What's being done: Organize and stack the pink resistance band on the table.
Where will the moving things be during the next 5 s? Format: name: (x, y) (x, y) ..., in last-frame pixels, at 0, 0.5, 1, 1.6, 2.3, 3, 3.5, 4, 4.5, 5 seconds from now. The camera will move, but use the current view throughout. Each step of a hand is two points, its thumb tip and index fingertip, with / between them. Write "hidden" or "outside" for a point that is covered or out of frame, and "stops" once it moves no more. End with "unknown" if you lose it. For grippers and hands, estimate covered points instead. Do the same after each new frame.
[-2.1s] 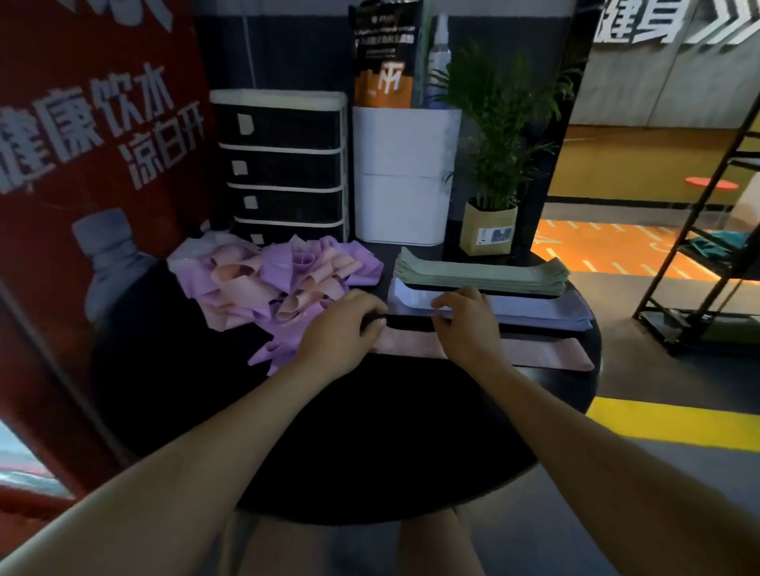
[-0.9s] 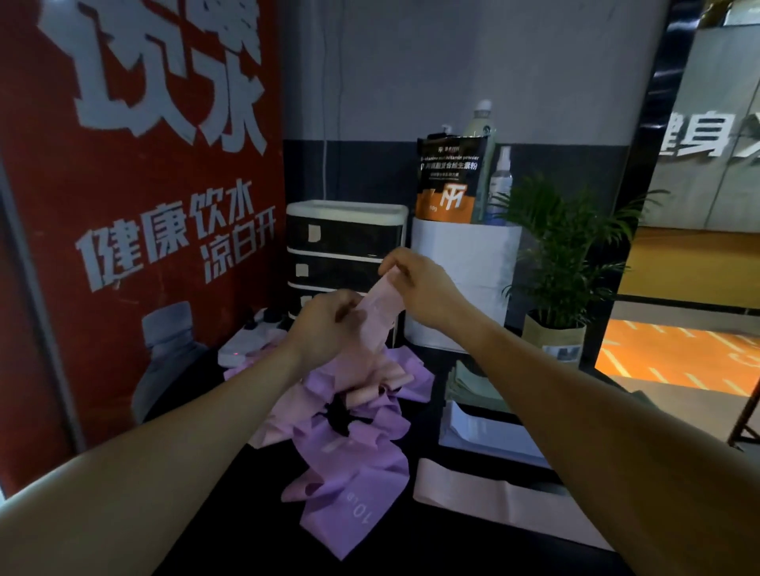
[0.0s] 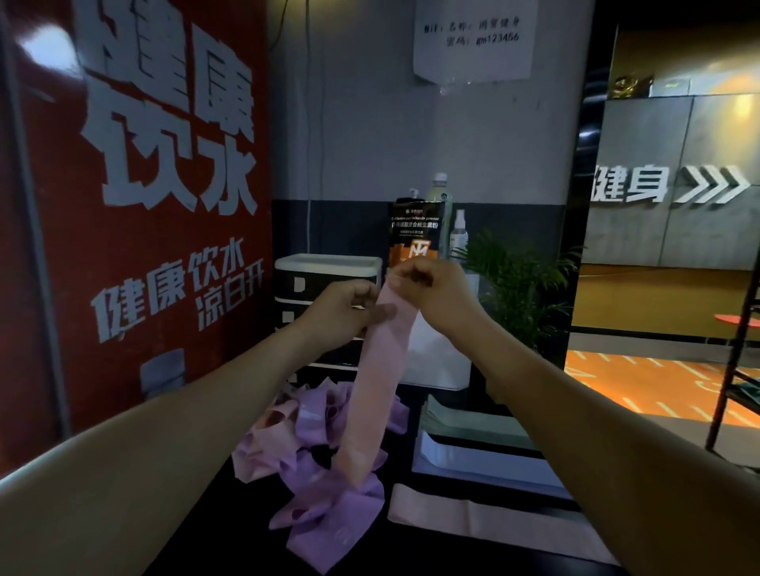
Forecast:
pink resistance band: (378, 374) (431, 348) (469, 434) (470, 519) (480, 502) (499, 521) (503, 521) (490, 519) (478, 515) (488, 521)
left hand: (394, 306)/(391, 308) (391, 269)/(392, 263) (383, 373)/(377, 360) (396, 436)/(393, 420) (376, 438)/(376, 429) (396, 503)/(393, 495) (401, 504)/(396, 495) (402, 504)/(396, 496) (399, 504)/(405, 487) (388, 460)/(387, 447)
right hand: (395, 276)/(387, 271) (448, 380)/(451, 392) (555, 502)/(555, 498) (548, 515)/(550, 514) (585, 489)/(588, 510) (634, 530)/(628, 532) (639, 533)/(632, 520) (487, 525)/(489, 507) (493, 523)/(483, 510) (438, 455)/(434, 441)

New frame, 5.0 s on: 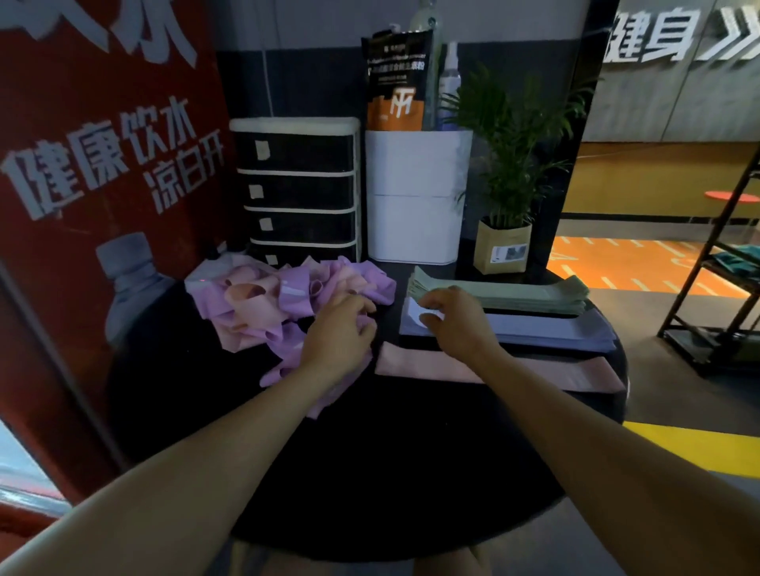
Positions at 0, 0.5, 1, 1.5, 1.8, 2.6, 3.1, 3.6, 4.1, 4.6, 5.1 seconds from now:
pink resistance band: (344, 281) (329, 283) (329, 258) (331, 213) (326, 178) (397, 230) (330, 296) (352, 275) (380, 320) (448, 274) (483, 322)
left hand: (373, 320)/(372, 309) (304, 297)/(310, 280) (299, 254)/(294, 261) (306, 208)/(303, 205) (336, 203)/(316, 176) (321, 205)/(327, 207) (341, 178)/(346, 190) (326, 146)/(344, 158) (415, 187)/(413, 189) (423, 311)/(425, 299) (389, 333)/(373, 340)
right hand: (424, 313)/(419, 303) (335, 301)/(331, 293) (326, 227)/(321, 231) (352, 148)/(344, 152) (351, 104)/(346, 106) (425, 176)/(423, 180) (340, 203)/(350, 187) (373, 157)/(368, 163) (444, 155)/(434, 186) (545, 192)/(544, 197) (605, 301)/(624, 303)

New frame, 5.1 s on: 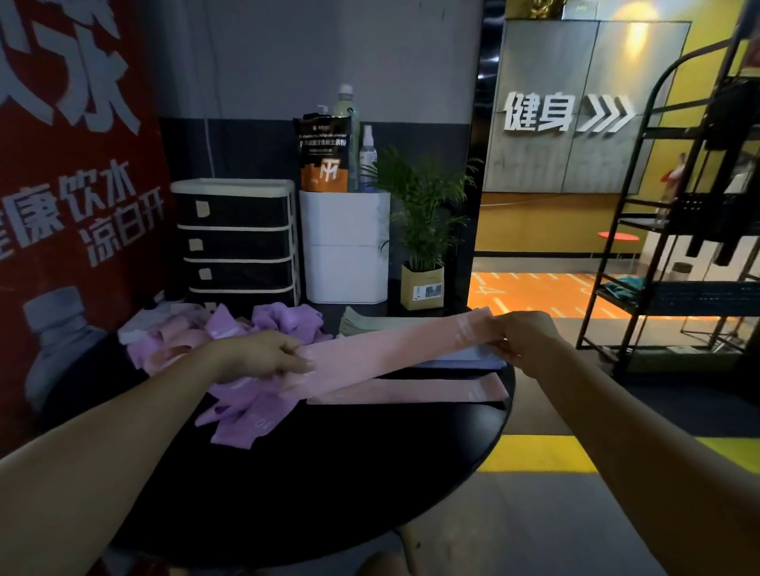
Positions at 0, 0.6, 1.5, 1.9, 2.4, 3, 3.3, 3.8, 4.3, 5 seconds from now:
pink resistance band: (389, 350) (410, 384) (404, 389) (390, 390) stops
pink resistance band: (176, 347) (176, 347) (176, 347) (176, 347) (176, 347) (176, 347) (187, 346) (181, 318) (178, 255) (226, 273)
left hand: (316, 367)/(303, 374) (323, 364)/(319, 354) (324, 389)/(318, 374) (324, 389)/(320, 367) (333, 399)/(343, 381) (286, 356)/(291, 342) (209, 368)/(209, 339) (187, 294)/(188, 294) (183, 205)/(192, 206) (197, 224)/(194, 218)
right hand: (485, 328)/(495, 328) (493, 362)/(496, 371) (412, 380)/(415, 362) (394, 394)/(389, 383) (396, 392)/(388, 382) (344, 355)/(340, 344) (265, 344)/(260, 332) (253, 331)/(236, 329) (211, 272)/(223, 253) (300, 219)/(296, 225)

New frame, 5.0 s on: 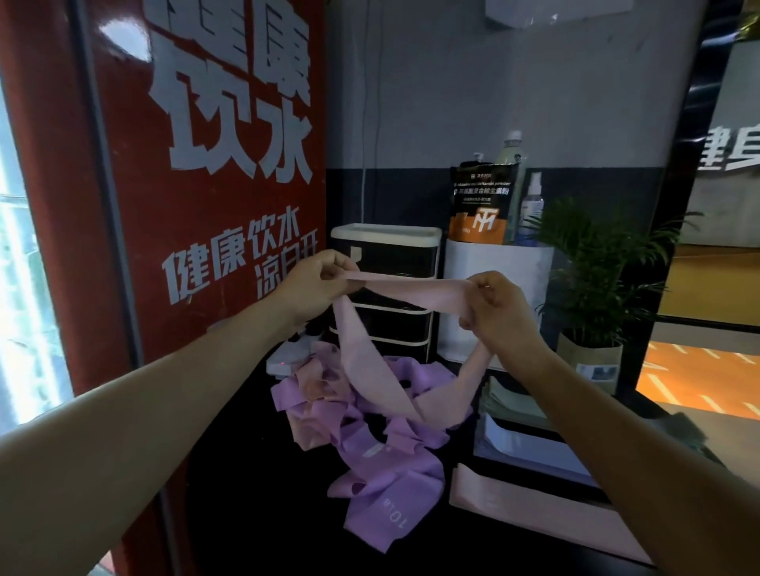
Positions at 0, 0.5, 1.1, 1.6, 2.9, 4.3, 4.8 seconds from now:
pink resistance band: (398, 344) (419, 384) (425, 391) (402, 382) (402, 422) (470, 422) (490, 420)
left hand: (364, 279)/(362, 273) (376, 321)/(383, 328) (370, 315)/(366, 339) (323, 296)/(328, 306) (334, 330)/(342, 324) (403, 342)/(403, 324) (417, 358)/(417, 375)
right hand: (469, 281)/(463, 287) (492, 314)/(483, 315) (484, 327)/(485, 350) (474, 407)/(481, 403) (480, 397)/(474, 388) (524, 315)/(519, 314) (550, 334)/(541, 335)

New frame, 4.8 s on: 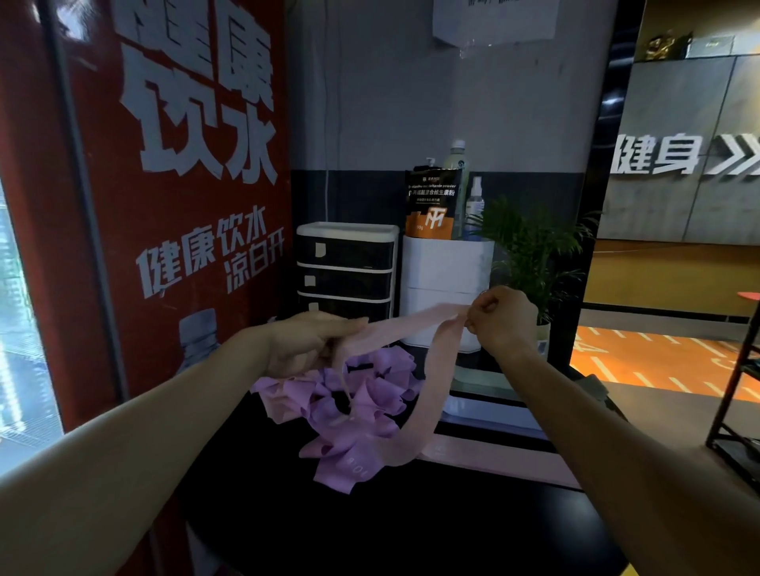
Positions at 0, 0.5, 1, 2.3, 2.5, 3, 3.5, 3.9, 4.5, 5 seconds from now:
pink resistance band: (427, 374) (375, 369) (397, 370) (487, 376) (496, 397) (507, 415) (509, 417) (511, 432) (510, 460) (494, 457)
left hand: (369, 328)/(372, 344) (360, 295)/(369, 291) (395, 308)/(397, 305) (434, 414)/(422, 410) (425, 426)/(411, 419) (428, 422)/(415, 429) (407, 405)/(415, 394) (415, 409)/(408, 402) (427, 442)/(412, 431) (426, 443)/(414, 429)
right hand: (478, 309)/(472, 310) (427, 326)/(415, 312) (425, 274)/(416, 284) (586, 310)/(574, 312) (602, 341)/(596, 340) (624, 382)/(619, 375) (628, 413)/(626, 411) (629, 438)/(628, 439) (638, 469)/(639, 463) (496, 461)/(492, 445)

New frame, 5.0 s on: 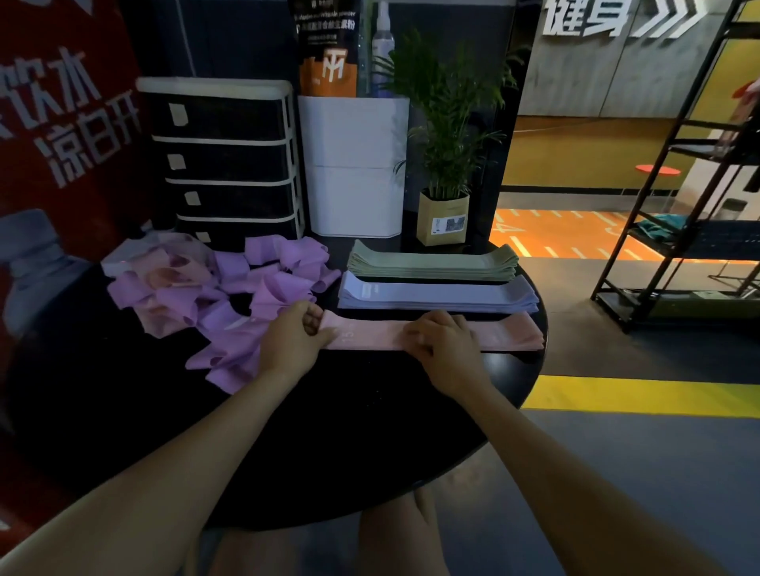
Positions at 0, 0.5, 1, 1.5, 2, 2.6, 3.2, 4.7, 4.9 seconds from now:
pink resistance band: (406, 335) (404, 335) (390, 340) stops
pink resistance band: (173, 270) (173, 270) (173, 270) (177, 264) (185, 260) (224, 178) (228, 168) (305, 219) (308, 243)
purple resistance band: (166, 297) (166, 297) (166, 297) (166, 297) (166, 297) (166, 297) (166, 297) (245, 273) (215, 229)
left hand: (337, 332)/(323, 320) (355, 340)/(349, 326) (332, 297)/(333, 291) (171, 265)/(174, 261) (171, 262)/(171, 254) (176, 157)/(185, 164) (195, 106)/(208, 99) (232, 256)/(228, 260) (161, 184)/(164, 186)
right hand: (407, 338)/(404, 324) (412, 338)/(406, 325) (380, 303)/(377, 291) (229, 266)/(230, 257) (197, 232)/(191, 241) (268, 124)/(261, 122) (248, 108)/(242, 113) (323, 185)/(325, 199) (327, 183)/(331, 197)

